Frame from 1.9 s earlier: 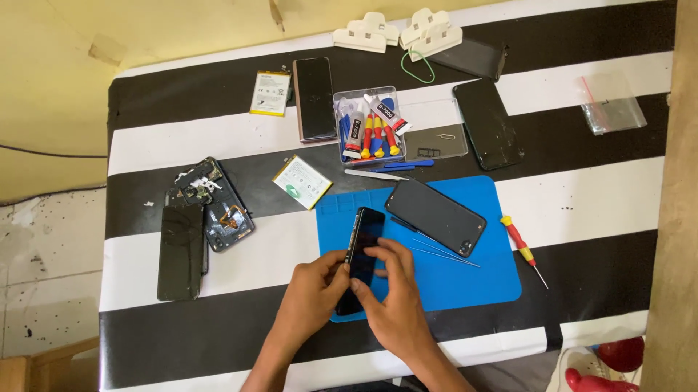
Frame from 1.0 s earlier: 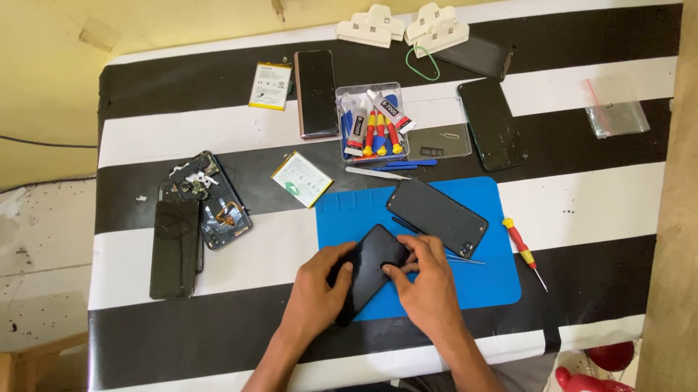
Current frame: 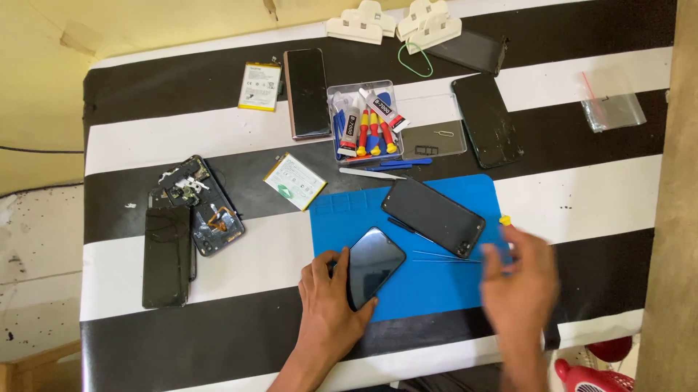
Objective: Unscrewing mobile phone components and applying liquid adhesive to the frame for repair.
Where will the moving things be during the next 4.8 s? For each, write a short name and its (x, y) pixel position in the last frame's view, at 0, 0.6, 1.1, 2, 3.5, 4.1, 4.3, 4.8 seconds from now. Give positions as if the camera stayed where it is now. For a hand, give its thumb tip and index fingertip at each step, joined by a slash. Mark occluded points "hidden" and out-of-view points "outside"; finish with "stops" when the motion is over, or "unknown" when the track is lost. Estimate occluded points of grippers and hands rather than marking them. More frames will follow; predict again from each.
black smartphone with exposed back: (363, 271) (362, 273) (362, 274) (353, 265) (351, 249) (345, 247) (345, 247) (352, 247)
metal tweezers: (446, 258) (440, 273) (440, 273) (427, 280) (437, 279) (424, 256) (423, 257) (446, 255)
left hand: (377, 301)/(345, 249) (374, 304)/(347, 246) (371, 310)/(352, 255) (378, 264)/(327, 257) (351, 276)/(349, 238) (337, 241)/(339, 219) (370, 268)/(337, 210) (363, 268)/(347, 222)
right hand: (486, 248)/(502, 230) (440, 275)/(439, 266) (435, 278)/(434, 262) (417, 290)/(422, 273) (416, 285)/(419, 276) (420, 259)/(420, 242) (419, 258)/(419, 244) (439, 256)/(444, 242)

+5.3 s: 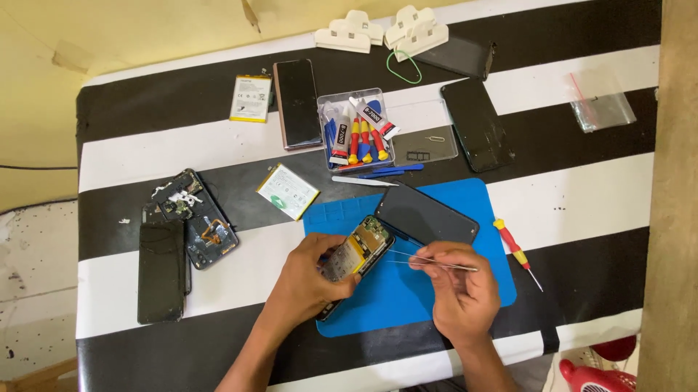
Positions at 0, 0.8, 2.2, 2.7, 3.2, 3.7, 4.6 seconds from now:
black smartphone with exposed back: (349, 265) (342, 278) (354, 258) (355, 266) (343, 256) (345, 263) (347, 251)
metal tweezers: (433, 261) (380, 254) (375, 240) (381, 245) (385, 250) stops
left hand: (358, 276)/(345, 237) (349, 264)/(360, 234) (348, 271)/(363, 243) (352, 268)/(360, 254) (330, 272)/(330, 256) (333, 286)/(333, 271) (335, 265)/(326, 253)
right hand: (432, 265)/(436, 258) (378, 264)/(370, 245) (381, 261)/(379, 222) (387, 270)/(382, 241) (386, 266)/(384, 233) (392, 266)/(387, 241) (391, 268)/(399, 238)

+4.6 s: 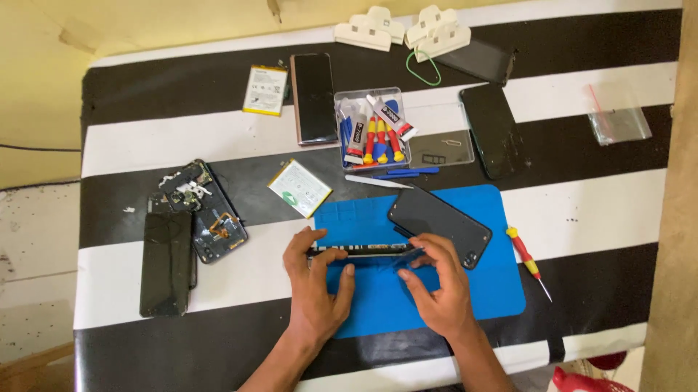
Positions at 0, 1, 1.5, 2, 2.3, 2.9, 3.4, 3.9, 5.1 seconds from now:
B-7000 glue tube: (394, 119) (394, 119) (394, 119) (394, 119) (391, 114) (438, 161) (392, 277) (394, 288) (390, 267)
small white glue cap: (371, 100) (371, 100) (371, 100) (371, 100) (369, 97) (423, 134) (385, 257) (410, 288) (463, 171)
left hand: (350, 266)/(341, 254) (345, 278)/(343, 258) (334, 253)/(341, 243) (325, 237)/(341, 237) (353, 225)/(354, 230) (369, 222)/(356, 228) (403, 291)/(413, 266) (392, 297)/(407, 267) (384, 272)/(393, 246)
right hand: (405, 272)/(415, 242) (457, 220)/(455, 202) (520, 269)/(540, 246) (492, 217)/(503, 196) (397, 131)/(405, 114) (440, 186)/(446, 169) (386, 307)/(394, 280) (409, 289)/(410, 288) (389, 289)/(394, 274)

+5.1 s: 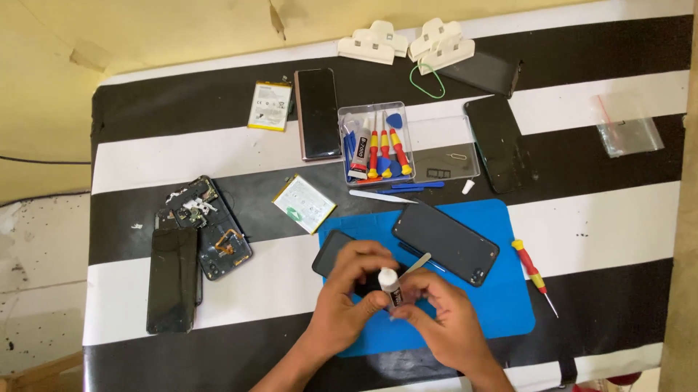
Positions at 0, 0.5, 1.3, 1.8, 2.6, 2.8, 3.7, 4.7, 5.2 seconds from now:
black smartphone with exposed back: (362, 267) (366, 271) (370, 280) (370, 282) (365, 283) (363, 285) stops
B-7000 glue tube: (392, 289) (410, 268) (475, 304) (463, 300) (429, 287) (425, 283) (419, 286) (423, 284) (420, 289)
left hand: (385, 296)/(394, 266) (354, 257)/(326, 229) (386, 268)/(389, 263) (386, 268)/(384, 266) (388, 274)/(382, 274) stops
right hand: (392, 308)/(396, 292) (412, 280)/(418, 267) (453, 311)/(446, 301) (437, 299)/(434, 293) (436, 295)/(424, 273) (431, 297)/(419, 274) (420, 296)/(428, 272) (415, 294)/(435, 275) (409, 297)/(422, 287)

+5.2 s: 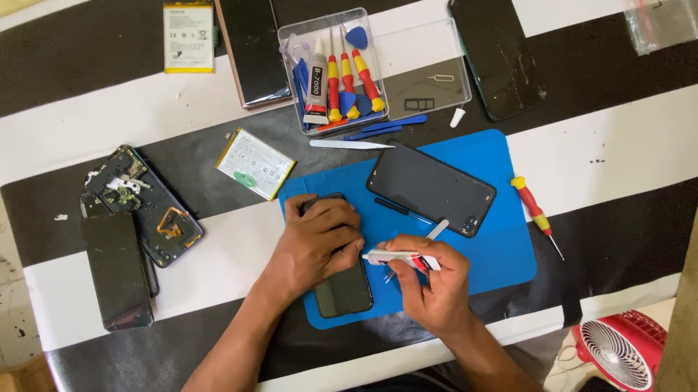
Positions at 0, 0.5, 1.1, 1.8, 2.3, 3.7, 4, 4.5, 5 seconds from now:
B-7000 glue tube: (401, 259) (401, 262) (399, 267) (396, 275) (394, 286) (396, 307) (396, 308) (409, 302) (414, 298)
right hand: (393, 264)/(406, 250) (388, 268)/(401, 251) (387, 273)/(398, 257) (386, 279)/(386, 268) (386, 290)/(387, 286) (393, 308)/(406, 317) (395, 309)/(407, 319) (402, 302)/(416, 289) (407, 298)/(416, 281)

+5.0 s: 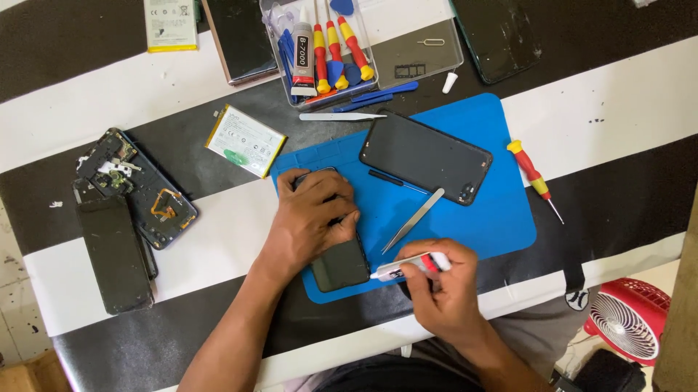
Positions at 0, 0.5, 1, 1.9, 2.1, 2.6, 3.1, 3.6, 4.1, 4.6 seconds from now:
B-7000 glue tube: (412, 266) (439, 220) (437, 203) (402, 185) (394, 194) (389, 195) (387, 192) (387, 192) (386, 188) (386, 184)
left hand: (361, 209)/(353, 216) (366, 219)/(355, 227) (361, 219)/(358, 223) (318, 189)/(357, 178) (318, 187)/(354, 166) (316, 187)/(345, 152) (316, 189)/(345, 160) stops
right hand: (405, 266)/(414, 250) (438, 217)/(463, 188) (437, 204)/(458, 168) (400, 187)/(412, 161) (384, 198)/(399, 171) (378, 200)/(394, 176) (376, 193)/(390, 172) (375, 190)/(390, 171) (375, 187)/(389, 171) (374, 182)/(390, 167)

